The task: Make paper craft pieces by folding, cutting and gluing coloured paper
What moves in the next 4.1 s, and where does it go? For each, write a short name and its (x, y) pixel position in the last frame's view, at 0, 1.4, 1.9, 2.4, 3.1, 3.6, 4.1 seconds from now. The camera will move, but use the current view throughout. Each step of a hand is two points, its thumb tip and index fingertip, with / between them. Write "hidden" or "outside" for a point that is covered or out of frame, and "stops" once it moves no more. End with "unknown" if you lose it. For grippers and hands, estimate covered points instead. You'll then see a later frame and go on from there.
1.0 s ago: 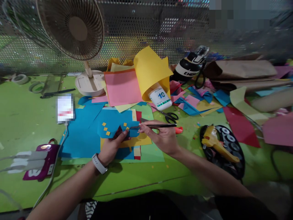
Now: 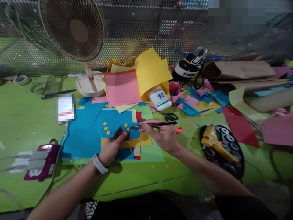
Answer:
metal tweezers: (155, 124) (175, 152) stops
yellow hot glue gun: (216, 144) (216, 144) (214, 140) (207, 130) (150, 136) stops
left hand: (128, 132)/(125, 130) (128, 130)/(122, 126) (126, 129)/(120, 124) (125, 128)/(121, 126) (127, 131)/(124, 130) stops
right hand: (142, 125)/(141, 126) (189, 148)/(176, 142) (210, 146)/(213, 138) (194, 134)/(192, 133) (143, 143)/(147, 142) (143, 142)/(147, 142) (143, 142)/(145, 141)

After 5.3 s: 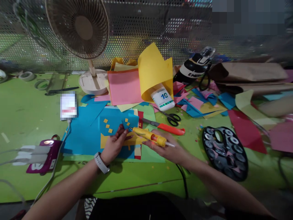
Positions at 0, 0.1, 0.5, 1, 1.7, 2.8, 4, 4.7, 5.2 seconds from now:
metal tweezers: (176, 153) (176, 153) (176, 153) (176, 153) (185, 147) (206, 124) (154, 136) (159, 130) (155, 124)
yellow hot glue gun: (150, 137) (151, 138) (214, 139) (221, 143) (225, 148) stops
right hand: (144, 142)/(150, 144) (147, 144)/(154, 145) (205, 142)/(215, 141) (225, 149)/(228, 147) (207, 158)/(185, 148) (202, 122)/(196, 123) (148, 135)/(141, 133) (154, 129)/(150, 128) (155, 120)/(149, 123)

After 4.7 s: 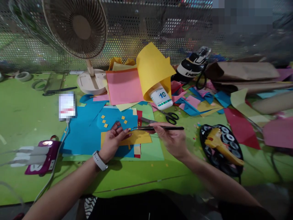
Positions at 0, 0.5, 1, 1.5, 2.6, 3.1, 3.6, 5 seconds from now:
metal tweezers: (158, 128) (154, 123) (157, 121) (155, 124) (156, 123) (156, 122) (155, 122) (155, 124)
right hand: (153, 128)/(149, 127) (153, 119)/(148, 122) (157, 118)/(154, 119) (155, 120)/(152, 121) (154, 119)/(152, 121) (154, 118)/(151, 120) (155, 118)/(151, 119) (155, 120)/(152, 122)

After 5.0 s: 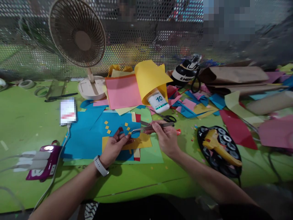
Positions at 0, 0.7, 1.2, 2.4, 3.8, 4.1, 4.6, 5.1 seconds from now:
small blue paper cutout with yellow diamonds: (117, 124) (119, 125) (124, 124) (121, 126) (168, 73) (174, 83) stops
metal tweezers: (153, 127) (152, 123) (150, 124) (150, 128) hidden hidden (160, 141) (172, 137)
left hand: (131, 135)/(125, 128) (133, 137)/(129, 130) (134, 139)/(131, 132) (133, 139)/(131, 135) (126, 130)/(129, 129) (124, 130)/(127, 129) (120, 127)/(123, 126) (107, 118)/(111, 116)
right hand: (153, 123)/(150, 125) (152, 124)/(146, 123) (143, 129)/(144, 130) (142, 132)/(143, 135) (174, 80)/(172, 81) (187, 77)/(182, 75) (169, 153)/(158, 152) (180, 142)/(164, 139)

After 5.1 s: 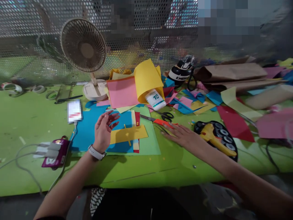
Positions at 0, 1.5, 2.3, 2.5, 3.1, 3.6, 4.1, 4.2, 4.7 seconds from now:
metal tweezers: (168, 131) (175, 134) stops
large blue paper sheet: (104, 132) (104, 132) (109, 132) (109, 132) (113, 132) (112, 126) (115, 119) (115, 119) (115, 115)
wide yellow paper strip: (128, 134) (143, 115) (152, 113) stops
thin yellow paper strip: (128, 136) (128, 136) (144, 119) (150, 123) stops
left hand: (108, 113)/(111, 112) (124, 148)/(118, 131) (123, 154)/(119, 134) (121, 154)/(118, 135) (116, 158)/(122, 152) (109, 140)/(103, 146) (119, 153)/(122, 138) (120, 155)/(122, 138) (121, 156)/(121, 135)
right hand: (177, 136)/(161, 134) (137, 133)/(138, 119) (141, 138)/(138, 123) (141, 149)/(132, 135) (142, 155)/(135, 150) (134, 146)/(129, 132) (132, 159)/(126, 139) stops

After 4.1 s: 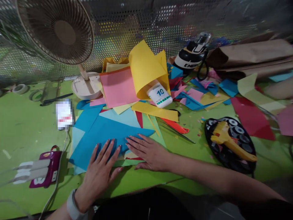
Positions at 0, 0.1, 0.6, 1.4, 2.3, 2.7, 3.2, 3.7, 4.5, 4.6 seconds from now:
large blue paper sheet: (109, 138) (109, 138) (109, 137) (108, 136) (106, 132) (107, 131) (107, 135) (109, 136) (109, 138) (108, 138)
left hand: (119, 164)/(121, 147) (120, 165)/(121, 146) (122, 166)/(120, 142) (121, 163)/(118, 140) (120, 160)/(120, 139) (120, 159)/(120, 139) (120, 162)/(120, 140) (123, 167)/(120, 142) (121, 185)/(122, 152) (127, 184)/(124, 150)
right hand: (135, 170)/(126, 147) (135, 170)/(127, 147) (135, 168)/(128, 145) (134, 166)/(128, 145) (135, 168)/(131, 141) (135, 168)/(133, 140) (135, 172)/(133, 142) (135, 174)/(134, 145) (142, 172)/(139, 143) (142, 171)/(139, 143)

